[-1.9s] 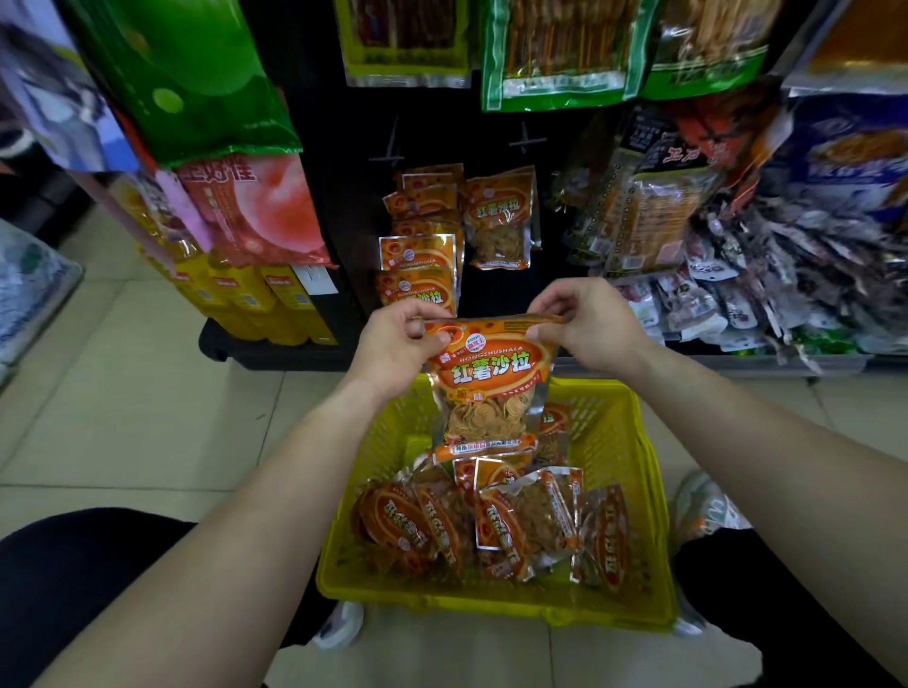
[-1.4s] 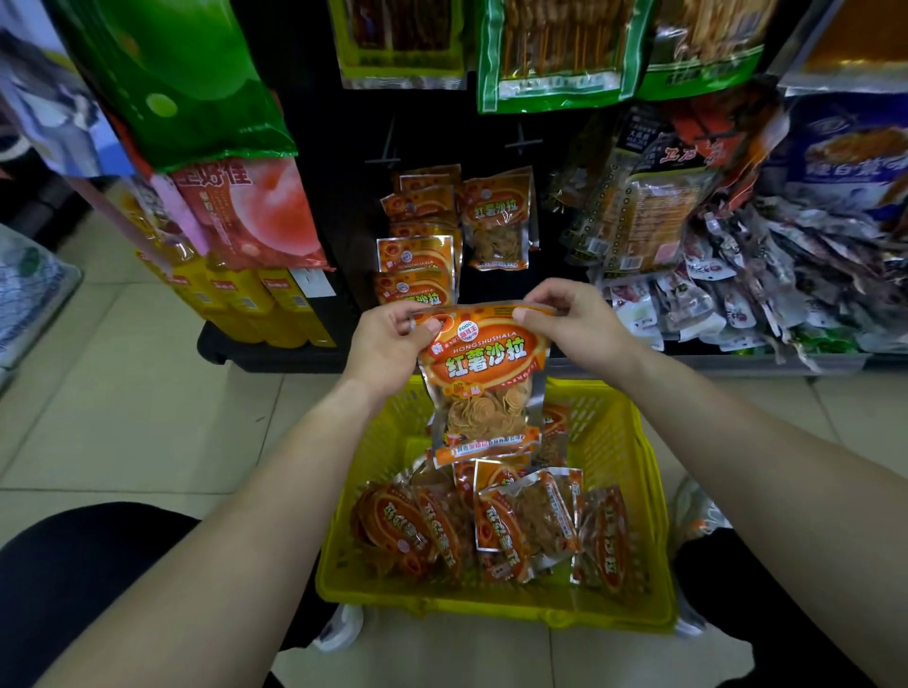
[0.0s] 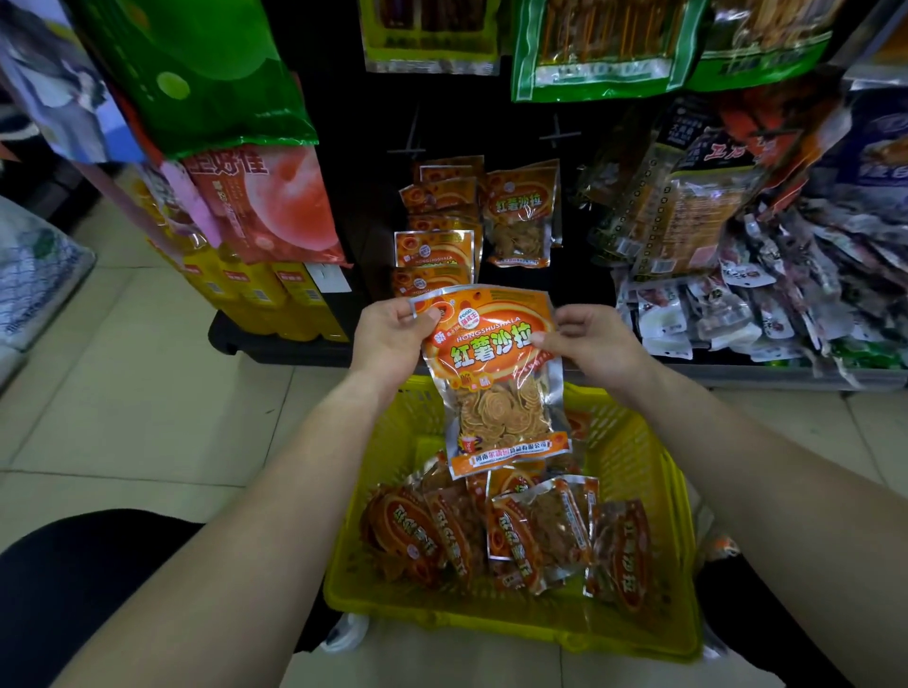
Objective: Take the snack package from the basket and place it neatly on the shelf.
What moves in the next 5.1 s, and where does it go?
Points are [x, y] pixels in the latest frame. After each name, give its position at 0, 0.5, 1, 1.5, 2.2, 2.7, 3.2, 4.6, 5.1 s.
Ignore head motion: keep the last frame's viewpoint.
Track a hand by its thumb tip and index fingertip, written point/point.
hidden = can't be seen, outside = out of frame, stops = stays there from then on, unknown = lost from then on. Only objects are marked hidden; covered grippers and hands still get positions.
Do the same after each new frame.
bunch of orange snack packets: [494, 379] [524, 347] [544, 293] [548, 309] [550, 309] [537, 312] [522, 237] [520, 243] [518, 257]
left hand: [436, 308]/[444, 314] [440, 317]/[423, 307] [461, 335]/[435, 299] [448, 334]/[434, 289] [453, 332]/[435, 285] [453, 322]/[443, 303] [470, 264]/[466, 254] [460, 281]/[457, 269] [460, 304]/[459, 295]
right hand: [528, 337]/[534, 332] [543, 301]/[557, 300] [565, 251]/[578, 253] [565, 272]/[576, 276] [572, 273]/[577, 277] [558, 272]/[563, 275] [545, 207]/[544, 205] [503, 293]/[507, 261] [514, 308]/[521, 287]

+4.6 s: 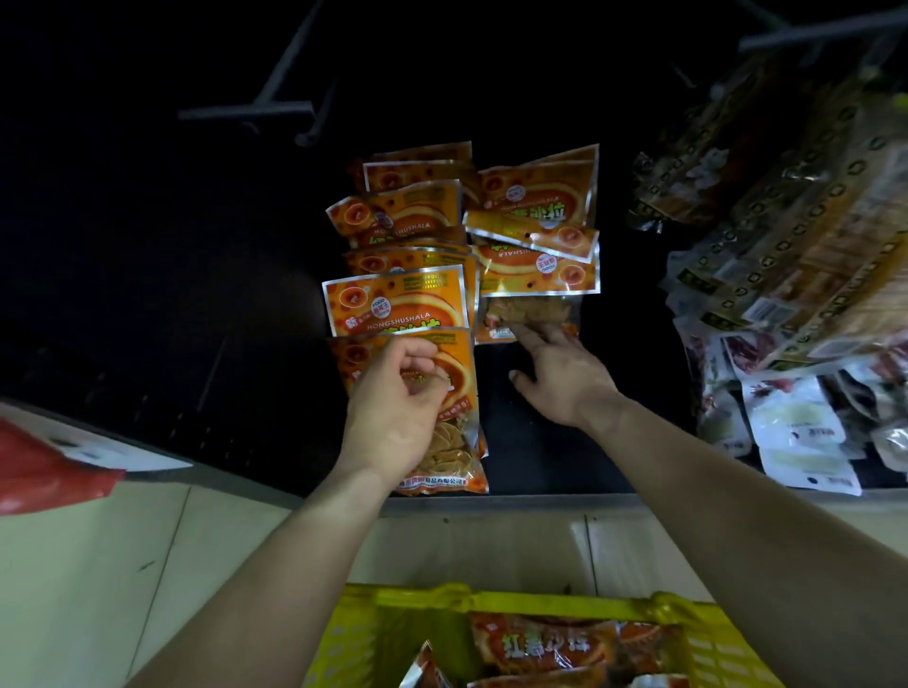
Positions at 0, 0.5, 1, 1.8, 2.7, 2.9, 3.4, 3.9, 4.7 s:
bunch of orange snack packets: [531, 279] [534, 305] stops
left hand: [443, 373]/[437, 352] [448, 443]/[443, 417] outside outside outside outside outside/[387, 671] outside/[360, 678] outside
right hand: [512, 370]/[515, 315] [546, 423]/[551, 374] outside outside outside outside outside/[628, 676] outside outside

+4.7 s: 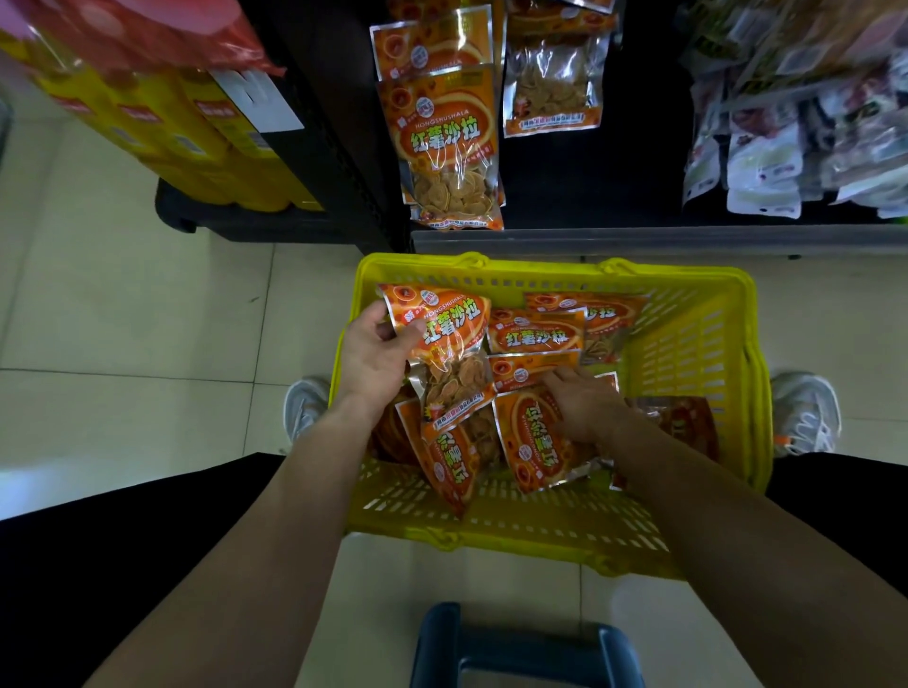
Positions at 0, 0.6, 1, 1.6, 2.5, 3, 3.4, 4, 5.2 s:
orange sweet potato snack packet: [444, 355] [429, 301] [410, 313] [521, 274] [560, 269] [553, 250] [608, 115] [576, 105] [551, 51]
orange sweet potato snack packet: [556, 430] [578, 409] hidden [694, 320] [621, 296] [588, 256] [644, 73] [576, 85] [548, 58]
left hand: [424, 320]/[418, 303] [409, 271]/[399, 246] [401, 213]/[424, 170] [444, 147]/[415, 122] [476, 151]/[459, 130] [470, 145]/[458, 140] [476, 72]/[475, 78] [496, 103]/[490, 97] [566, 133]/[535, 89]
right hand: [546, 429]/[539, 377] [560, 342]/[557, 328] [714, 255]/[694, 253] [633, 180]/[651, 214] [674, 120]/[679, 185] [614, 208]/[637, 180] [691, 39]/[706, 21] [604, 61]/[617, 50] [592, 102]/[589, 82]

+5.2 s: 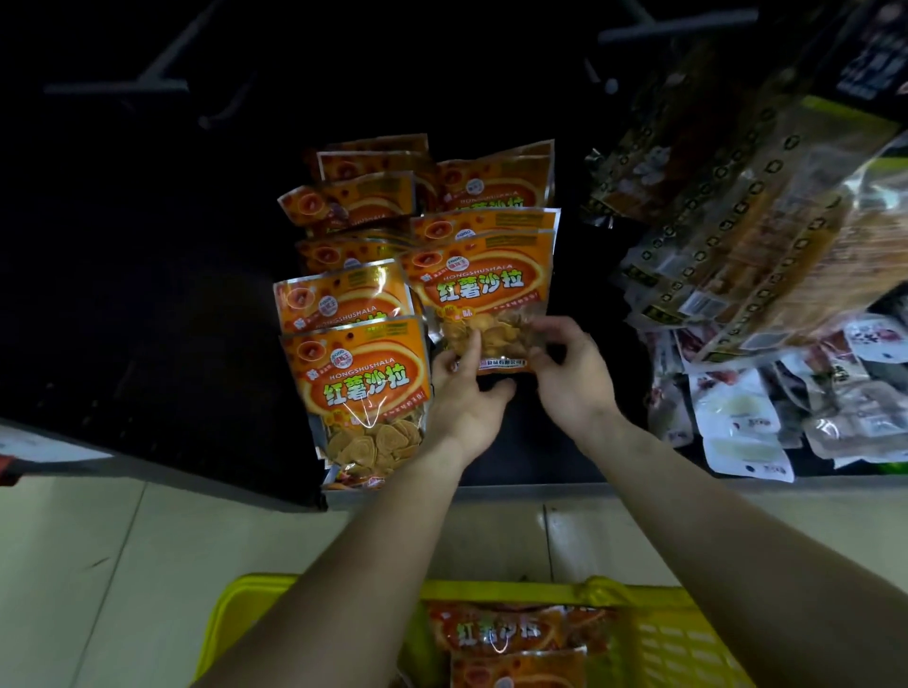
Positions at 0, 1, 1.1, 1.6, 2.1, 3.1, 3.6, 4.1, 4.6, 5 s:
orange sweet potato snack packet: [518, 672] [518, 672] [518, 672] [518, 672] [520, 671] [519, 582] [574, 582] [599, 624] [583, 571] [600, 543]
left hand: [511, 377]/[471, 325] [515, 410]/[483, 351] [499, 439]/[467, 374] outside outside outside outside outside outside unknown
right hand: [536, 347]/[529, 324] [546, 394]/[548, 353] [558, 414]/[556, 370] outside/[640, 662] outside outside outside/[628, 680] outside outside unknown

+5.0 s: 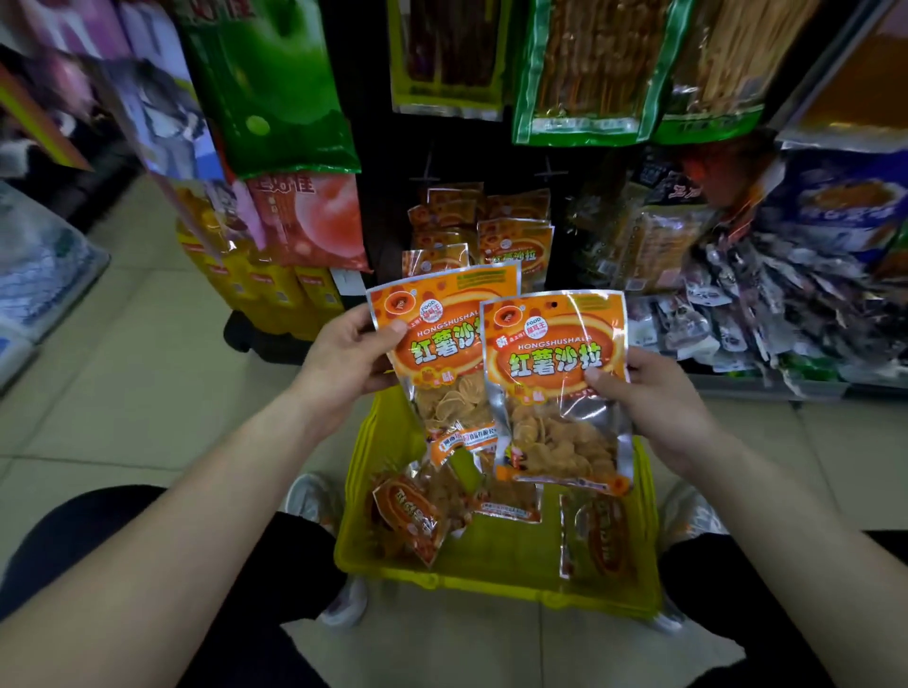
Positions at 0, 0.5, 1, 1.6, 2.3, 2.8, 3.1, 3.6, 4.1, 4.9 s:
orange sweet potato snack packet: [558, 392] [549, 383] [523, 370] [519, 369] [507, 361] [526, 290] [523, 279] [509, 283] stops
orange sweet potato snack packet: [447, 357] [465, 370] [520, 362] [529, 359] [510, 342] [526, 272] [520, 267] [504, 265] stops
left hand: [405, 322]/[411, 311] [444, 335]/[452, 328] [460, 330]/[475, 323] [480, 317]/[477, 310] [471, 308]/[468, 297] [494, 263]/[482, 254] [461, 326]/[463, 319] [504, 322]/[499, 299] [505, 315]/[499, 289] [504, 315]/[499, 299]
right hand: [586, 372]/[582, 369] [573, 359]/[569, 346] [560, 354]/[555, 336] [547, 344]/[573, 329] [549, 318]/[546, 316] [557, 262]/[555, 254] [548, 263]/[549, 261] [527, 266]/[529, 263] [524, 323]/[524, 301] [547, 327]/[548, 313]

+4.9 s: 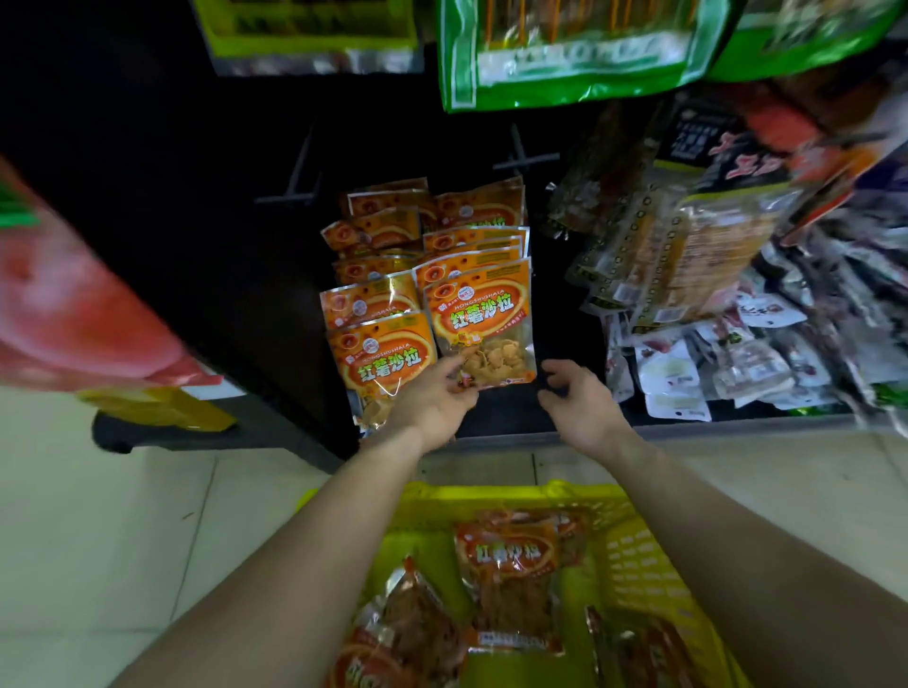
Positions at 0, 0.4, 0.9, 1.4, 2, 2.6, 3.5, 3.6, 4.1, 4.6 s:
orange sweet potato snack packet: [509, 584] [509, 584] [509, 568] [519, 569] [524, 565] [515, 556] [483, 513] [483, 508] [471, 471] [582, 370]
orange sweet potato snack packet: [560, 536] [560, 536] [560, 536] [551, 524] [527, 566] [502, 671] [477, 638] [475, 626] [461, 569] [595, 411]
left hand: [476, 383]/[466, 353] [465, 611]/[456, 577] [477, 588]/[448, 536] [475, 554]/[473, 555] [480, 540]/[465, 531] [398, 611]/[337, 613] [334, 517]/[334, 528] [339, 511]/[339, 522] [332, 481]/[330, 517] [348, 513]/[341, 497]
right hand: [542, 389]/[540, 363] [611, 556]/[596, 519] [551, 595]/[561, 556] [552, 537]/[594, 529] [549, 553]/[556, 542] [582, 611]/[590, 555] [550, 519]/[555, 512] [553, 510]/[552, 506] [508, 564]/[516, 510] [625, 414]/[645, 397]

